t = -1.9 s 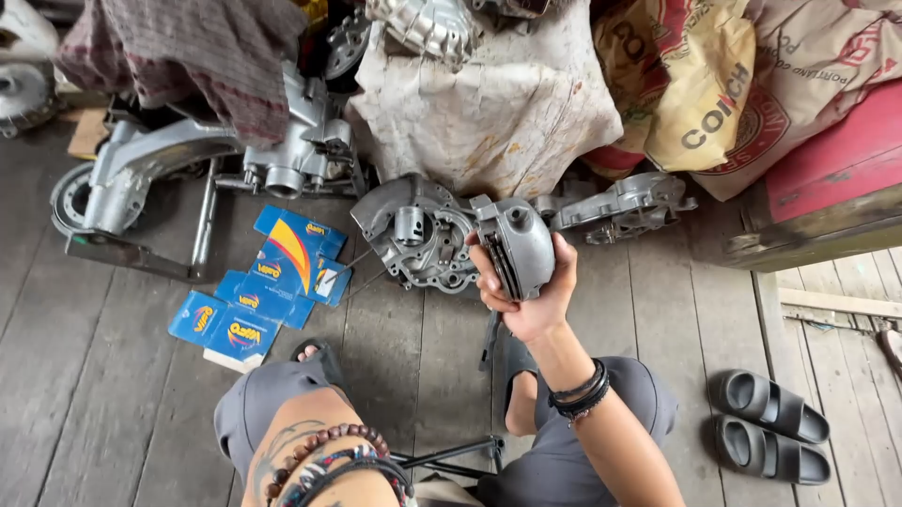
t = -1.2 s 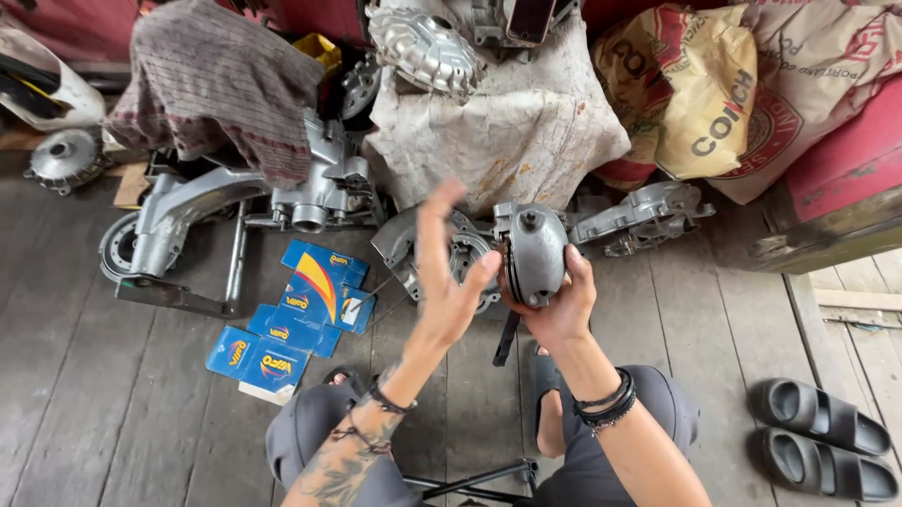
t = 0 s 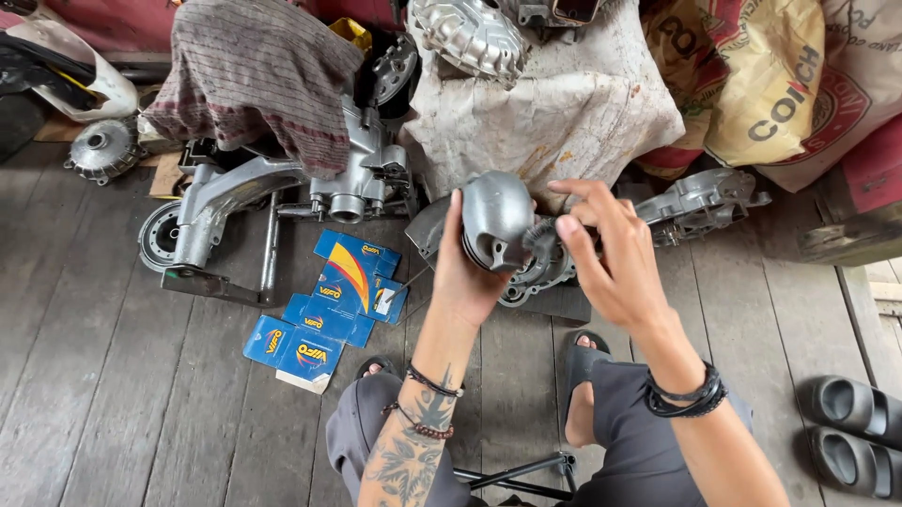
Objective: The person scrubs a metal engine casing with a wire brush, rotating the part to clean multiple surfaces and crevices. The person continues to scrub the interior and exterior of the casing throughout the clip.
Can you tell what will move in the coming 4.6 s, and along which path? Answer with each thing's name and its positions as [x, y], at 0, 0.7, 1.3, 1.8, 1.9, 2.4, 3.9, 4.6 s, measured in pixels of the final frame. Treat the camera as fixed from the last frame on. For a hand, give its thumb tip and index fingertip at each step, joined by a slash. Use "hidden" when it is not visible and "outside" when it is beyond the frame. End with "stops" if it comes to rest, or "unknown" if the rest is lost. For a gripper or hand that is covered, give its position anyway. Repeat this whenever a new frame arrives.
small domed metal engine casing: [495, 221] [479, 230] [489, 243] [514, 262] [514, 263] [512, 255] [495, 248] [514, 256]
black-handled wire brush: [575, 242] [553, 251] [597, 244] [614, 274] [618, 274] [632, 248] [581, 259] [615, 254]
left hand: [462, 184]/[507, 193] [437, 203]/[491, 192] [449, 213]/[497, 206] [484, 228]/[512, 228] [488, 235]/[517, 222] [472, 226]/[516, 222] [472, 239]/[506, 228] [507, 258]/[525, 231]
right hand: [565, 218]/[555, 208] [525, 249]/[541, 245] [577, 229]/[586, 243] [587, 252]/[603, 272] [593, 251]/[607, 271] [605, 228]/[615, 251] [554, 258]/[572, 274] [578, 247]/[597, 262]

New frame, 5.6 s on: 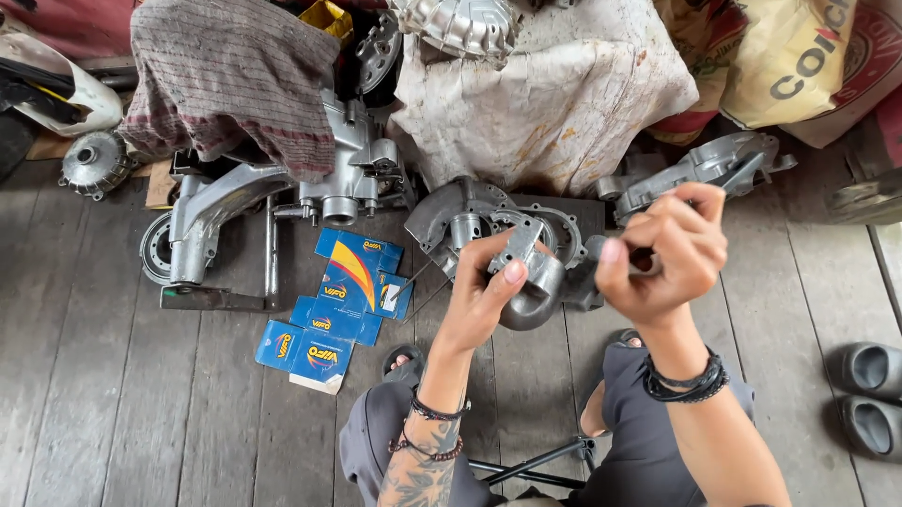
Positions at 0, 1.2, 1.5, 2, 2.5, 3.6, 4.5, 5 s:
small domed metal engine casing: [527, 280] [524, 277] [520, 270] [500, 261] [487, 253] [473, 250] stops
black-handled wire brush: [638, 258] [631, 257] [632, 247] [623, 225] [565, 265] [563, 271] [557, 262] [550, 292]
left hand: [532, 264]/[554, 269] [537, 258]/[549, 263] [530, 253]/[540, 248] [471, 218]/[483, 222] [457, 216]/[471, 216] [418, 223]/[456, 206] stops
right hand: [603, 249]/[620, 262] [596, 245]/[607, 261] [597, 234]/[603, 256] [612, 198]/[602, 200] [536, 256]/[542, 254] [527, 261]/[540, 270] [524, 265]/[539, 277] [515, 281]/[531, 286]

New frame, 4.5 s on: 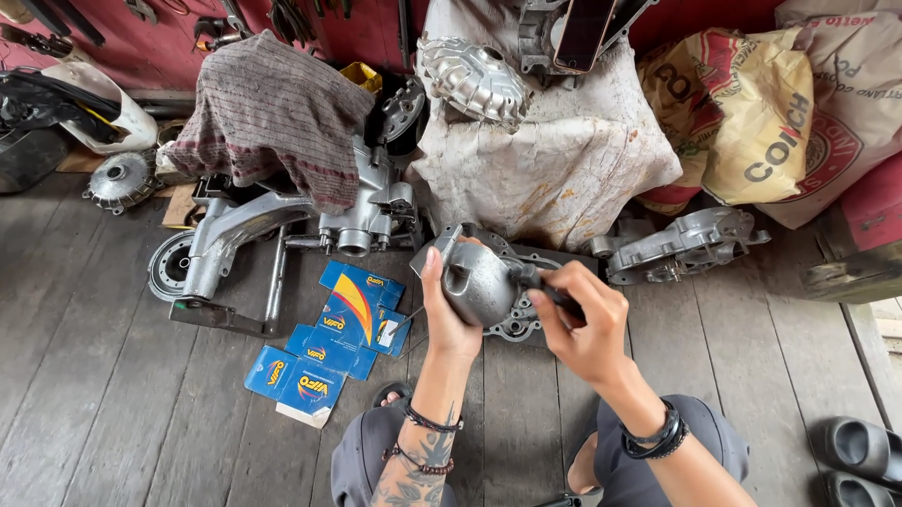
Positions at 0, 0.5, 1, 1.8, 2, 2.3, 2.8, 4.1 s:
small domed metal engine casing: [476, 280] [479, 282] [477, 282] [486, 283] [487, 285] [493, 285] [501, 287] [516, 289]
black-handled wire brush: [560, 293] [552, 319] [547, 310] [558, 302] [559, 296] [568, 294] [570, 295] [592, 295]
left hand: [430, 250]/[469, 238] [434, 251]/[470, 238] [432, 250]/[468, 237] [464, 251]/[479, 249] [472, 247]/[482, 248] [475, 259]/[481, 258] [501, 268]/[516, 269] [510, 275]/[521, 289]
right hand: [531, 293]/[543, 306] [521, 306]/[535, 313] [525, 300]/[540, 312] [527, 299]/[540, 311] [530, 293]/[544, 306] [538, 289]/[552, 303] [543, 288]/[555, 302] [552, 298]/[560, 300]

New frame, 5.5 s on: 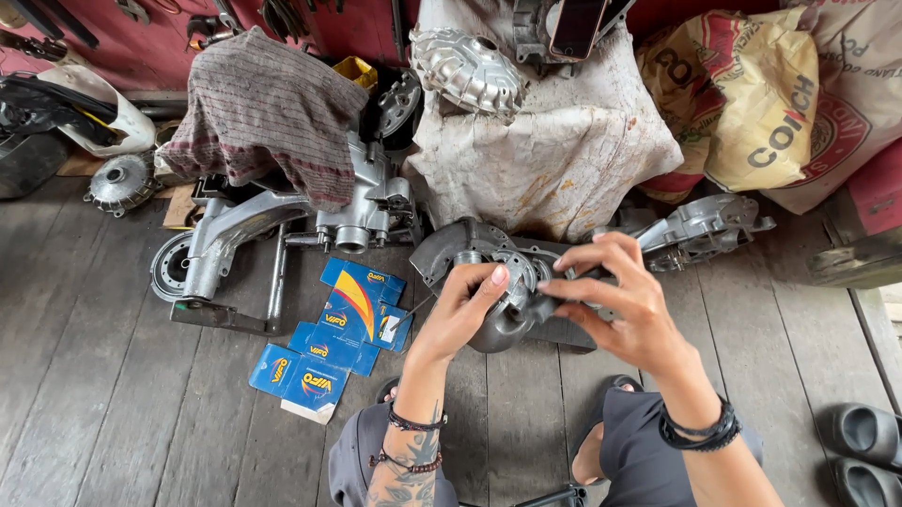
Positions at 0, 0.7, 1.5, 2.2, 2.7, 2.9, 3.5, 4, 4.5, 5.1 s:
small domed metal engine casing: [507, 300] [509, 303] [509, 308] [513, 318] [514, 325] [514, 327] [520, 324] [519, 329] [526, 332] [531, 317]
black-handled wire brush: [581, 300] [580, 299] [577, 290] [591, 279] [594, 270] [590, 275] [589, 289] [592, 288] [603, 288] [614, 271]
left hand: [508, 265]/[484, 308] [512, 272]/[494, 313] [512, 266]/[486, 314] [519, 259]/[519, 310] [503, 254]/[516, 283] [505, 258]/[519, 282] [523, 271]/[539, 308] [530, 283]/[532, 325] [522, 284]/[521, 330] [517, 273]/[510, 324]
right hand: [551, 308]/[544, 292] [553, 307]/[546, 292] [550, 308]/[545, 293] [550, 299]/[550, 284] [567, 280]/[569, 264] [569, 304]/[564, 272] [556, 327]/[567, 296] [555, 326]/[568, 300] [556, 326]/[573, 300] [610, 270]/[589, 264]

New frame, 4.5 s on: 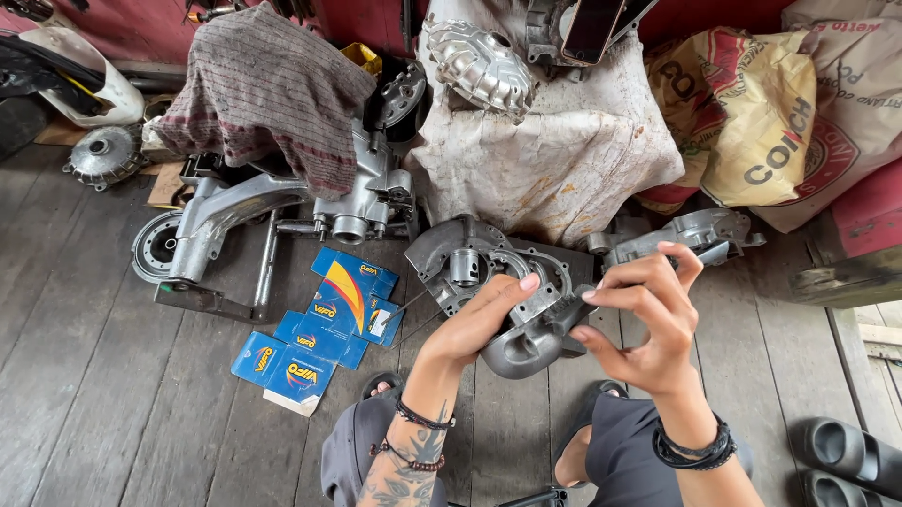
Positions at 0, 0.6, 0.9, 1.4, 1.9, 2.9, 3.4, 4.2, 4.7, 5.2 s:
small domed metal engine casing: [533, 331] [541, 316] [538, 307] [533, 305] [537, 305] [543, 295] [550, 298] [536, 295] [546, 291] [546, 295]
black-handled wire brush: [620, 290] [632, 274] [609, 297] [598, 312] [596, 296] [594, 293] [602, 317] [645, 275] [609, 287] [602, 301]
left hand: [532, 282]/[527, 328] [530, 271]/[518, 321] [533, 270]/[529, 315] [529, 272]/[523, 315] [505, 236]/[551, 268] [497, 220]/[524, 239] [505, 243]/[527, 255] [505, 238]/[570, 257] [532, 254]/[556, 285] [552, 271]/[522, 300]
right hand: [570, 326]/[588, 301] [630, 273]/[605, 266] [582, 294]/[585, 285] [574, 306]/[580, 303] [547, 323]/[569, 262] [528, 317]/[555, 243] [574, 303]/[572, 249] [669, 273]/[645, 266] [594, 313]/[601, 280] [583, 332]/[599, 300]

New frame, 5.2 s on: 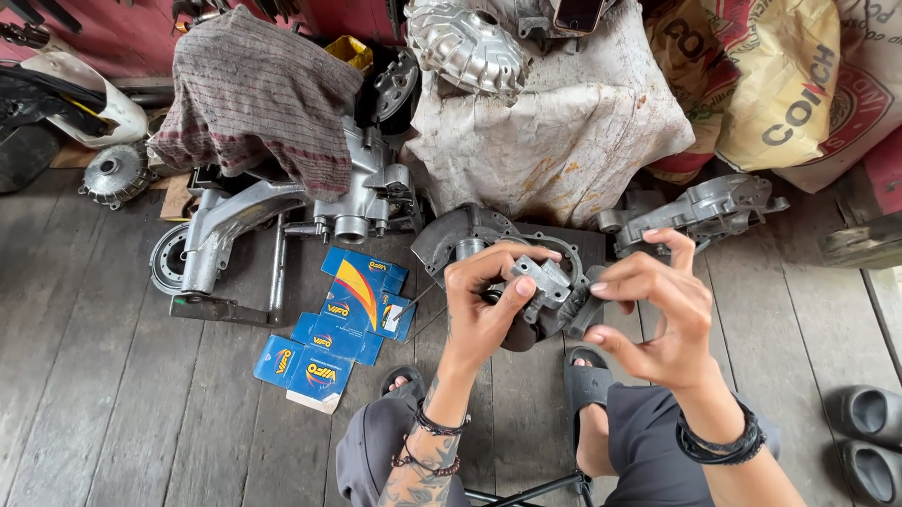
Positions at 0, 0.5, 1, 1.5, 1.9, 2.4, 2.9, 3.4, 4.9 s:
left hand: [538, 272]/[513, 302] [540, 280]/[525, 249] [545, 281]/[551, 266] [550, 282]/[555, 267] [548, 287]/[551, 274] [551, 286]/[544, 279] [552, 285]/[544, 282] [552, 288]/[542, 284] [551, 278]/[541, 269]
right hand: [579, 332]/[596, 296] [582, 339]/[594, 297] [582, 338]/[593, 298] [587, 339]/[597, 298] [586, 342]/[595, 298] [591, 346]/[596, 299] [581, 349]/[590, 303] [584, 350]/[592, 302] [583, 333]/[596, 290]

